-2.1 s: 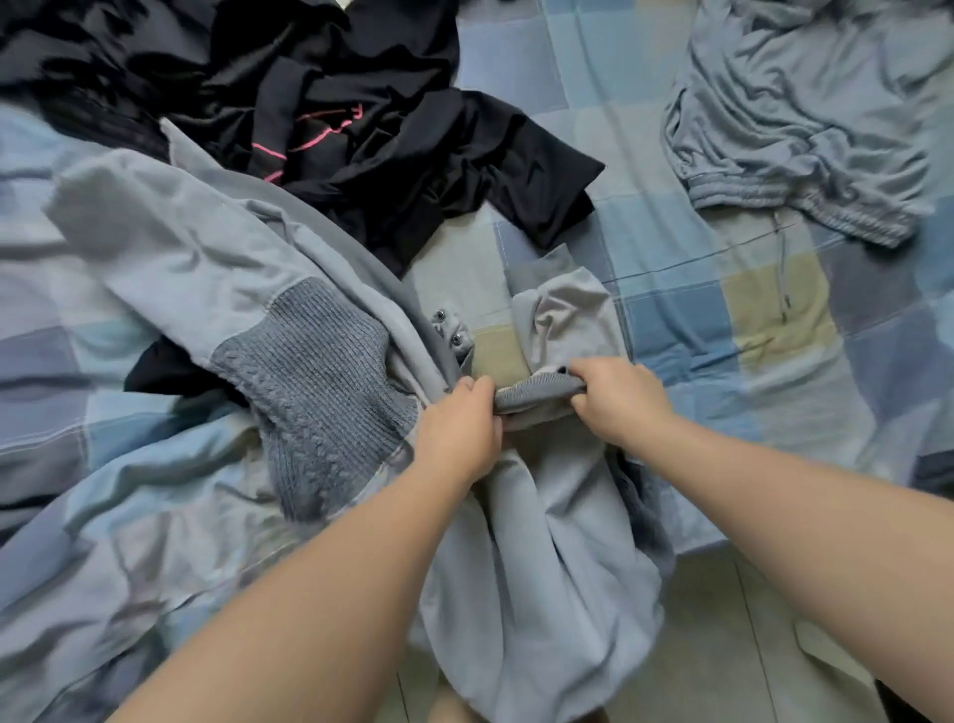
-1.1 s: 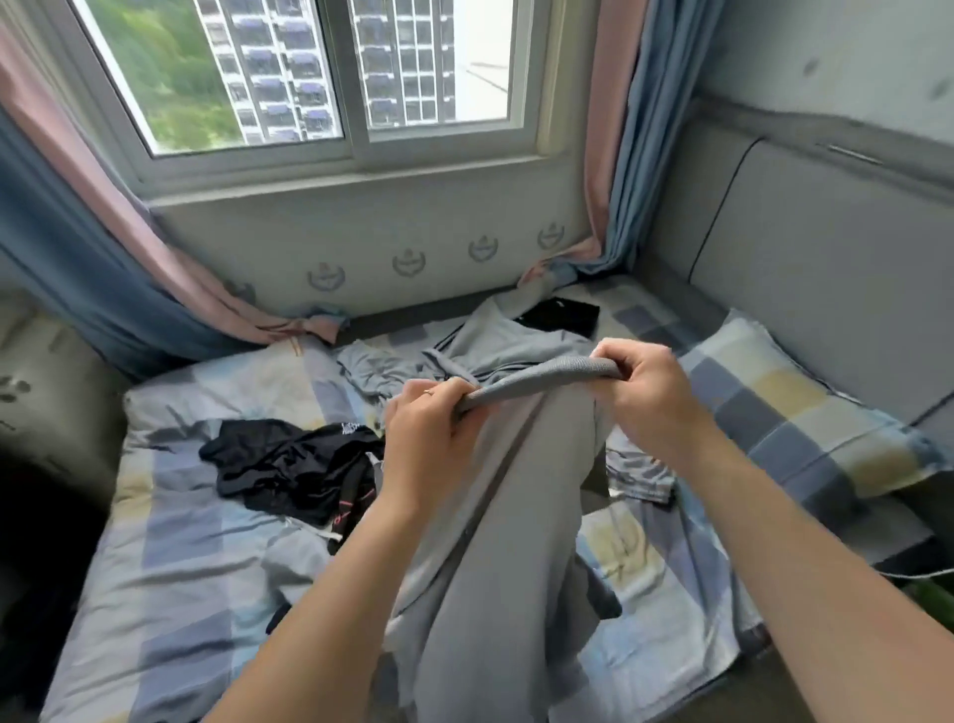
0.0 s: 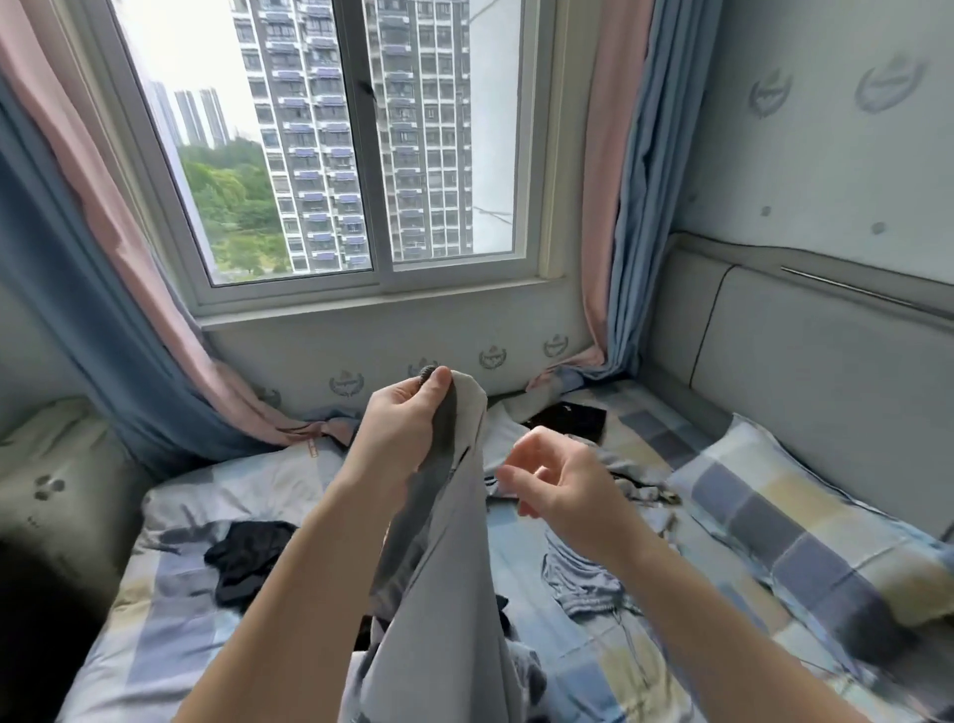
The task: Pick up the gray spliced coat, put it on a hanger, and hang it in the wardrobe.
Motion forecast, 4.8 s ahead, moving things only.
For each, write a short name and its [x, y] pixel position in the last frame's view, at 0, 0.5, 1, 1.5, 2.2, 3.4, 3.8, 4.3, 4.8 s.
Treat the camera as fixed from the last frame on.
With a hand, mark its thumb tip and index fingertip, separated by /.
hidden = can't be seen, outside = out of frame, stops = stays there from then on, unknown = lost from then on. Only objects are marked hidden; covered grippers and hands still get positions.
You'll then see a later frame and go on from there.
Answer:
gray spliced coat with knit panels: [444, 581] [456, 600] [477, 584] [533, 637] [471, 635] [483, 669] [460, 661] [472, 650] [503, 697]
left hand: [446, 367]/[469, 385] [441, 366]/[468, 374] [384, 395]/[404, 402] [523, 518]/[525, 507] [413, 475]/[433, 477] [483, 522]/[489, 552] [459, 461]/[470, 470] [447, 448]/[459, 453] [555, 632]/[547, 604]
right hand: [496, 471]/[507, 475] [439, 492]/[464, 483] [571, 495]/[560, 504] [496, 456]/[506, 465] [578, 602]/[585, 605] [586, 464]/[574, 464] [491, 579]/[514, 555] [540, 603]/[545, 628] [557, 479]/[556, 510]

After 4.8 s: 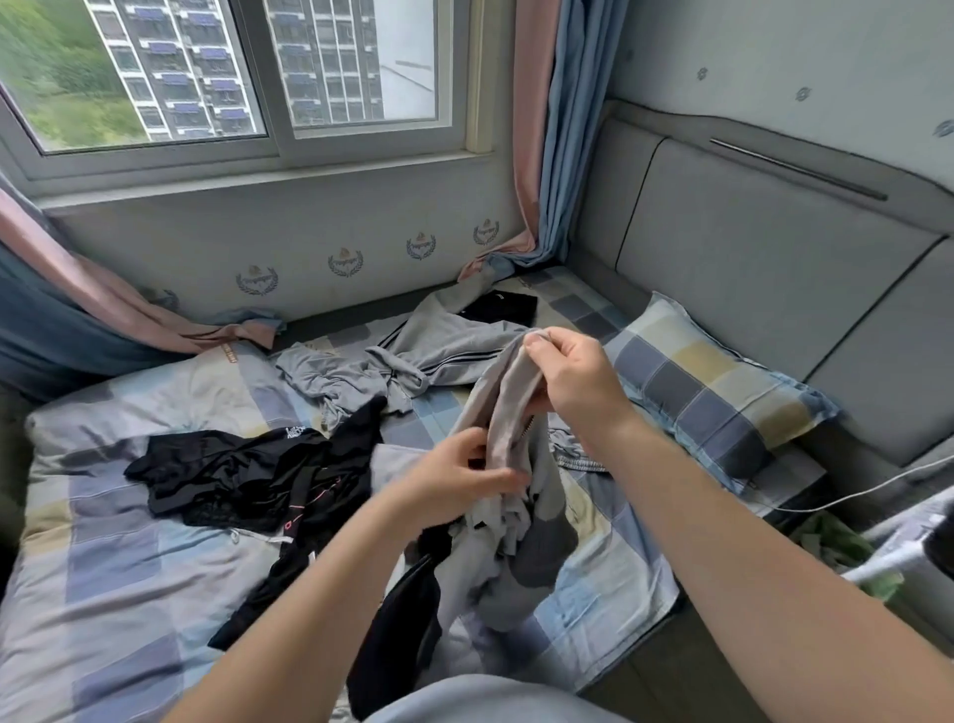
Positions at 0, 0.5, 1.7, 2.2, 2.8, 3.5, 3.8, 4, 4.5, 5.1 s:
gray spliced coat with knit panels: [484, 537] [478, 573] [508, 584] [513, 583] [441, 564] [655, 634] outside outside hidden hidden
left hand: [529, 476]/[518, 456] [452, 435]/[471, 442] [473, 499]/[420, 462] [484, 473]/[467, 497] [376, 396]/[371, 443] [591, 523]/[594, 550] outside outside unknown
right hand: [526, 336]/[524, 368] [537, 398]/[530, 392] [536, 423]/[528, 436] [535, 484]/[525, 465] [558, 469]/[547, 470] [790, 581]/[768, 584] outside outside unknown

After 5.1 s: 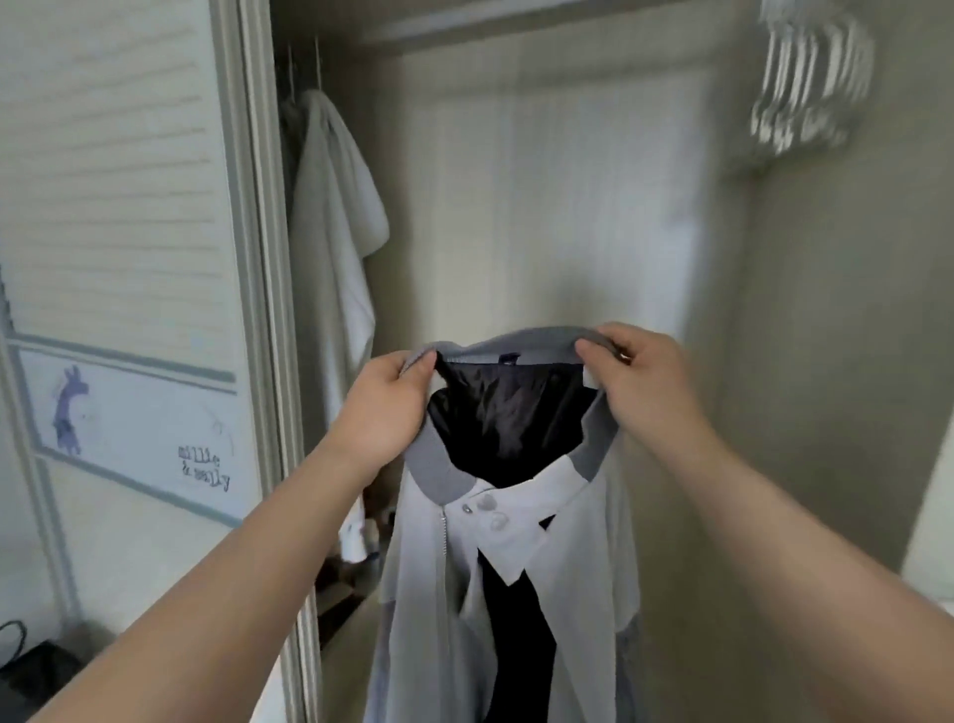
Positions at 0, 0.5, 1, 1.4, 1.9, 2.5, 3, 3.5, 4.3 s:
gray spliced coat with knit panels: [507, 552] [504, 252] [505, 205] [508, 204] [453, 176] [230, 38] hidden hidden hidden
white wire hanger: hidden hidden hidden [735, 40] outside outside hidden hidden hidden
left hand: [428, 348]/[433, 391] [455, 53]/[440, 75] [488, 26]/[501, 30] [482, 21]/[491, 31] outside outside unknown
right hand: [580, 340]/[581, 364] [601, 77]/[606, 103] outside outside outside outside unknown

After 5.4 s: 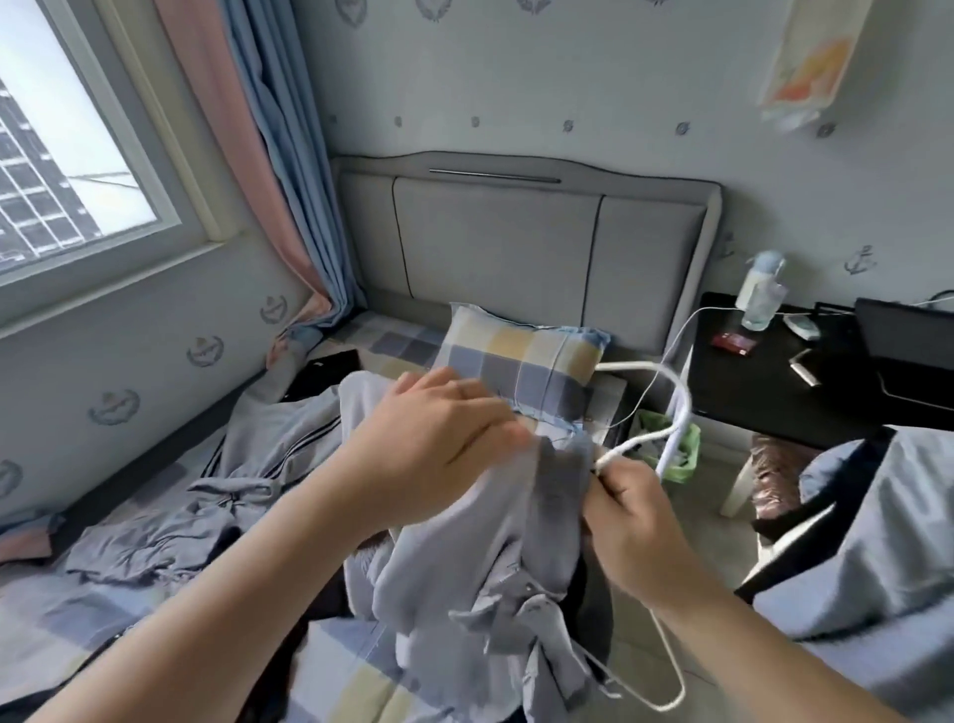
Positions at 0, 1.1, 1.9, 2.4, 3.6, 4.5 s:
gray spliced coat with knit panels: [470, 566] [460, 608] [457, 615] [445, 636] [526, 625] [534, 611]
white wire hanger: [611, 499] [515, 466] [474, 463] [443, 502] [580, 490] [585, 523]
left hand: [523, 421]/[515, 441] [478, 449]/[484, 463] [445, 465]/[455, 480] [417, 522]/[411, 546] [421, 466]/[437, 469] [365, 475]/[388, 462]
right hand: [556, 465]/[586, 521] [582, 456]/[568, 451] [524, 590]/[552, 604] [628, 507]/[627, 520] [577, 458]/[578, 493] [590, 509]/[606, 547]

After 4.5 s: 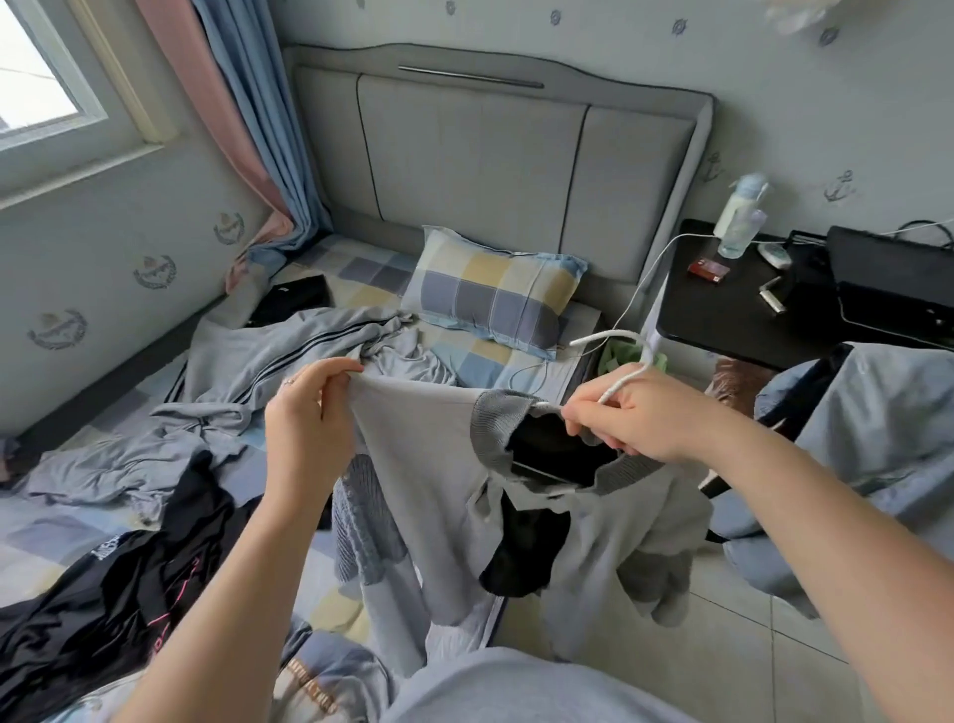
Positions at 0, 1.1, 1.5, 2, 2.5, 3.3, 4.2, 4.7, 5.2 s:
gray spliced coat with knit panels: [507, 499] [487, 493] [479, 487] [483, 460] [587, 466] outside outside outside hidden
white wire hanger: [559, 417] [463, 376] [453, 365] [478, 350] [635, 360] outside outside hidden hidden
left hand: [334, 377]/[358, 365] [392, 379]/[400, 369] [381, 369]/[391, 358] [407, 361]/[418, 354] [540, 365]/[549, 353] outside outside outside unknown
right hand: [565, 404]/[579, 439] [590, 430]/[596, 444] [597, 394]/[587, 422] [630, 327]/[630, 352] [722, 422]/[739, 442] outside outside outside unknown

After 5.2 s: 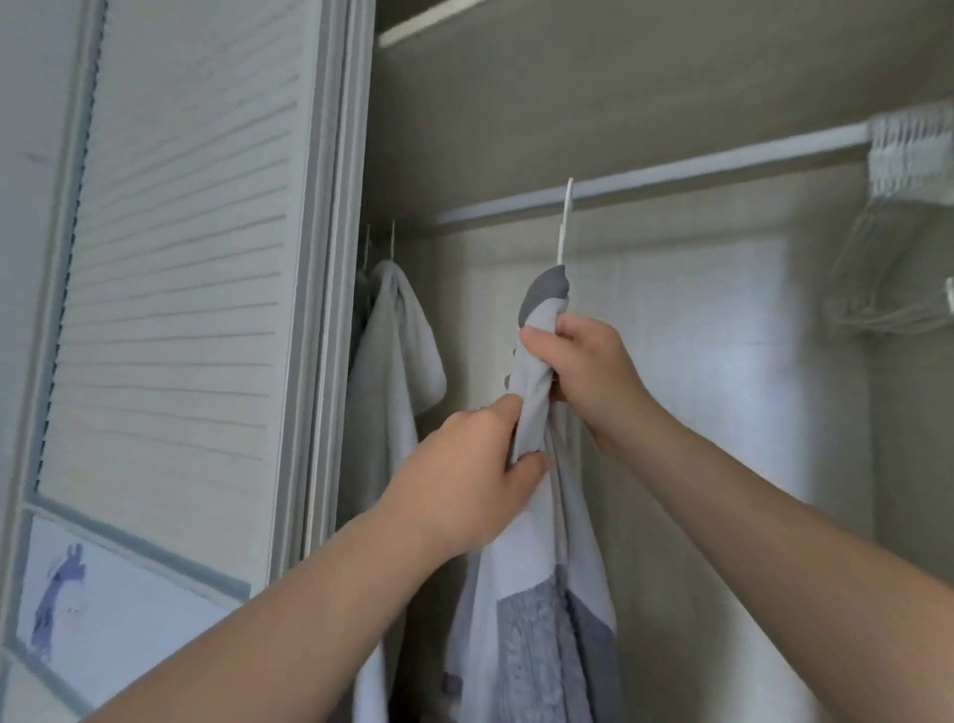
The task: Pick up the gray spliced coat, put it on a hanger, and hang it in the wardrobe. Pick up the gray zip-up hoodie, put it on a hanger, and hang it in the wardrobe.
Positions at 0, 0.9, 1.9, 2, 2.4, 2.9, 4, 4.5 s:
gray spliced coat with knit panels: [537, 544] [610, 386] [490, 416] [464, 418] [423, 413] [441, 425] hidden hidden
white wire hanger: [558, 276] [625, 219] [511, 242] [483, 244] [430, 254] [434, 255] hidden hidden
left hand: [553, 448]/[530, 449] [599, 297]/[579, 293] [440, 399]/[456, 368] [424, 391]/[436, 363] [399, 375]/[410, 352] [403, 380]/[407, 368] unknown
right hand: [515, 328]/[545, 365] [594, 239]/[600, 250] [476, 292]/[483, 302] [464, 293]/[464, 292] [438, 294]/[432, 291] [425, 322]/[416, 315] unknown

